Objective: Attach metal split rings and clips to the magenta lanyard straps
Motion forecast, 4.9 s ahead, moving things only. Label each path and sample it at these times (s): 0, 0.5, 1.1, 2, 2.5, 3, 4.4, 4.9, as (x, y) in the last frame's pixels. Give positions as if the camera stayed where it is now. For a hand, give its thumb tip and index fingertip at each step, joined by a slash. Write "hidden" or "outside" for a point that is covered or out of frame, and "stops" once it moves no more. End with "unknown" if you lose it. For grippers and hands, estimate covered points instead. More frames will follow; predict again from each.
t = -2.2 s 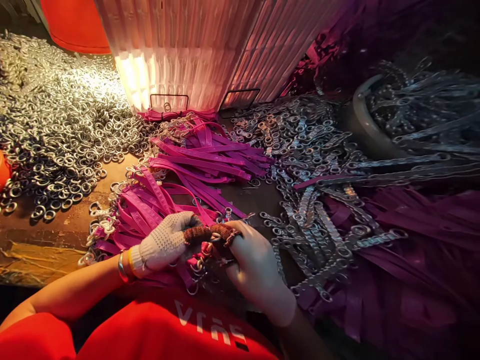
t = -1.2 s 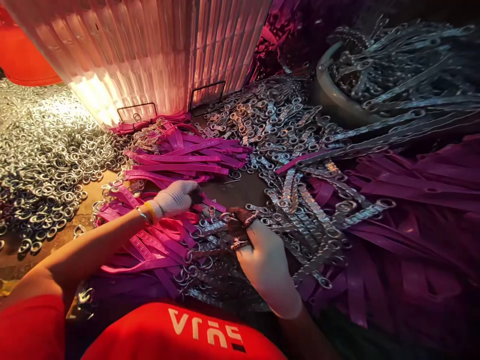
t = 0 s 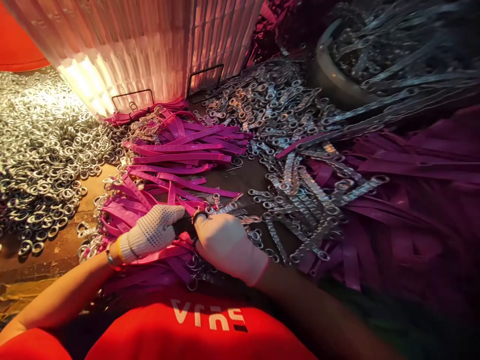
magenta lanyard strap: (179, 200) (160, 205) hidden hidden hidden hidden hidden hidden
magenta lanyard strap: hidden hidden (172, 190) (172, 190) (187, 192) hidden (169, 197) (171, 197)
silver strip with end loops: hidden hidden (284, 215) (260, 210) (249, 207) (228, 202) (223, 210) (226, 206)
metal split ring: hidden hidden hidden (207, 234) (226, 204) (205, 210) hidden hidden
left hand: (176, 227)/(185, 233) (127, 213)/(133, 209) (189, 230)/(196, 216) (185, 249)/(194, 248) (192, 195)/(193, 196) unknown
right hand: (202, 228)/(201, 230) (266, 236)/(256, 224) (258, 219)/(253, 209) (225, 250)/(228, 259) (237, 222)/(229, 229) (227, 226)/(209, 218) (194, 240)/(195, 239) (281, 200)/(273, 189)

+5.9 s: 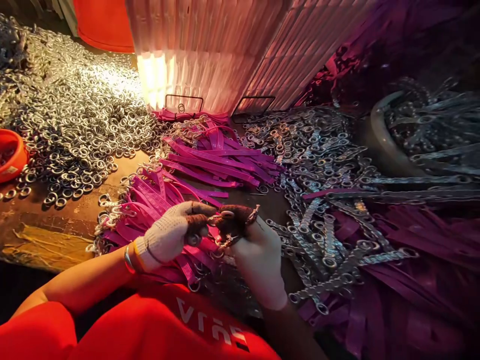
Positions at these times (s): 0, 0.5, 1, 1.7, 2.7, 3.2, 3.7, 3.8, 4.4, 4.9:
magenta lanyard strap: hidden hidden (192, 184) (188, 183) (198, 177) (192, 186) hidden hidden hidden hidden
silver strip with end loops: (252, 215) (276, 211) (300, 207) (252, 220) (251, 222) (247, 221) hidden hidden hidden hidden
silver strip with end loops: hidden hidden hidden hidden hidden hidden hidden (329, 203) (251, 228) (264, 226)
metal split ring: (215, 218) (223, 214) (276, 200) (217, 210) hidden hidden hidden hidden hidden hidden
left hand: (215, 217)/(213, 214) (209, 218)/(205, 224) (229, 204)/(234, 195) (217, 207)/(203, 219) (201, 222)/(204, 230) unknown
right hand: (226, 225)/(218, 213) (230, 236)/(222, 229) (280, 208)/(266, 204) (227, 231)/(217, 227) (217, 229)/(216, 228) (290, 228)/(288, 221) (314, 211)/(305, 209) (289, 214)/(279, 208) (224, 238)/(211, 214) (223, 248)/(223, 246)

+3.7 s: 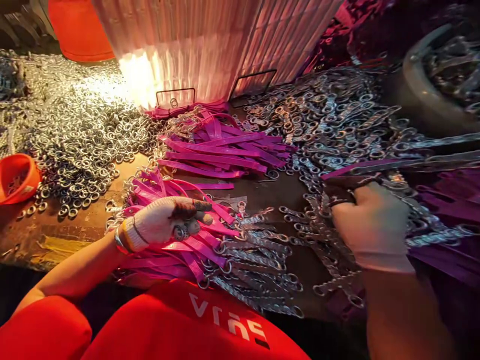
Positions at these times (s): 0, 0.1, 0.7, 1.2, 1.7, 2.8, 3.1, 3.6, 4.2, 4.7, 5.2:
magenta lanyard strap: (201, 186) (201, 186) (201, 186) (201, 186) (201, 185) (191, 195) (189, 193) (185, 190) hidden hidden hidden
silver strip with end loops: hidden (336, 185) (242, 224) (260, 219) (275, 215) (269, 207) (262, 208) (265, 207) (265, 213) hidden hidden
silver strip with end loops: hidden hidden hidden hidden hidden hidden hidden hidden hidden (260, 210) (234, 216)
metal split ring: hidden hidden hidden hidden hidden hidden hidden hidden hidden (206, 221) (222, 213)
left hand: (196, 211)/(210, 207) (194, 225)/(208, 206) (205, 237)/(220, 207) (218, 233)/(210, 243) (235, 227)/(232, 232) (212, 211)/(209, 217) (206, 212)/(212, 219) (201, 214)/(203, 222) (216, 203)/(226, 188) (216, 216)/(219, 179) (223, 217)/(217, 194)
right hand: (329, 194)/(319, 193) (296, 202)/(284, 196) (225, 235)/(208, 212) (225, 246)/(225, 242) (244, 250)/(240, 250) (232, 220)/(221, 218) (231, 224)/(220, 216) (215, 222)/(215, 222) (353, 227)/(353, 227) (232, 219)/(226, 204) (225, 240)/(214, 218)

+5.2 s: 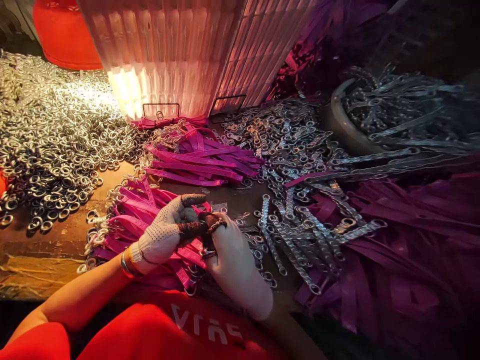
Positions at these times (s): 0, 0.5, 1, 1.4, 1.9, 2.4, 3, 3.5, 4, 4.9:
magenta lanyard strap: hidden (195, 176) (188, 182) (192, 197) (191, 197) (187, 196) hidden hidden hidden hidden
magenta lanyard strap: hidden hidden hidden hidden hidden hidden hidden hidden (204, 172) (195, 197)
silver strip with end loops: (219, 222) (259, 210) (244, 210) (241, 214) (237, 218) (239, 219) hidden hidden hidden hidden
silver strip with end loops: hidden hidden hidden hidden hidden hidden (273, 199) (237, 221) (250, 210) (245, 217)
metal split ring: (209, 219) (240, 206) (221, 207) hidden hidden hidden hidden hidden hidden hidden
metal split ring: hidden hidden hidden hidden hidden hidden (198, 214) (210, 220) (231, 211) hidden
left hand: (211, 223)/(204, 201) (227, 199)/(230, 196) (214, 191)/(212, 197) (199, 216)/(193, 221) (186, 224)/(188, 231) (156, 194)/(154, 191) (198, 207)/(194, 185) (205, 224)/(204, 200) (227, 196)/(237, 195) (208, 211)/(197, 222)
right hand: (212, 245)/(201, 225) (245, 222)/(245, 235) (238, 221)/(224, 209) (212, 225)/(207, 224) (209, 231)/(205, 228) (224, 236)/(224, 234) (251, 208)/(243, 200) (218, 236)/(204, 214) (237, 218)/(236, 230) (220, 233)/(212, 230)

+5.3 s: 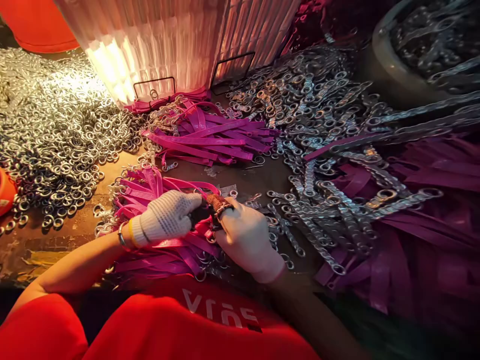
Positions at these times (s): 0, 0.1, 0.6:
left hand: (194, 216)/(201, 219) (193, 217)/(200, 219) (186, 222)/(190, 227)

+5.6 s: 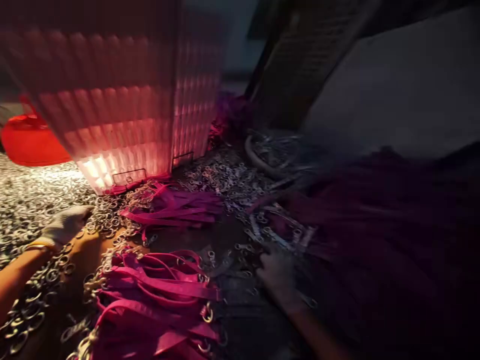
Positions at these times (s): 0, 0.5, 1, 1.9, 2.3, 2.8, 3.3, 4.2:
magenta lanyard strap: hidden hidden hidden hidden hidden hidden (200, 223) (165, 253)
silver strip with end loops: hidden hidden hidden (228, 246) (231, 256) (229, 276) (261, 246) hidden
metal split ring: hidden hidden hidden (209, 269) (212, 273) (230, 256) (244, 242) (208, 268)
right hand: (256, 261)/(258, 258) (268, 236)/(266, 233) (262, 226)/(255, 223) (218, 270)/(203, 256) (216, 275)/(205, 260) (232, 296)/(225, 299) (247, 257)/(238, 264) (222, 281)/(212, 279)

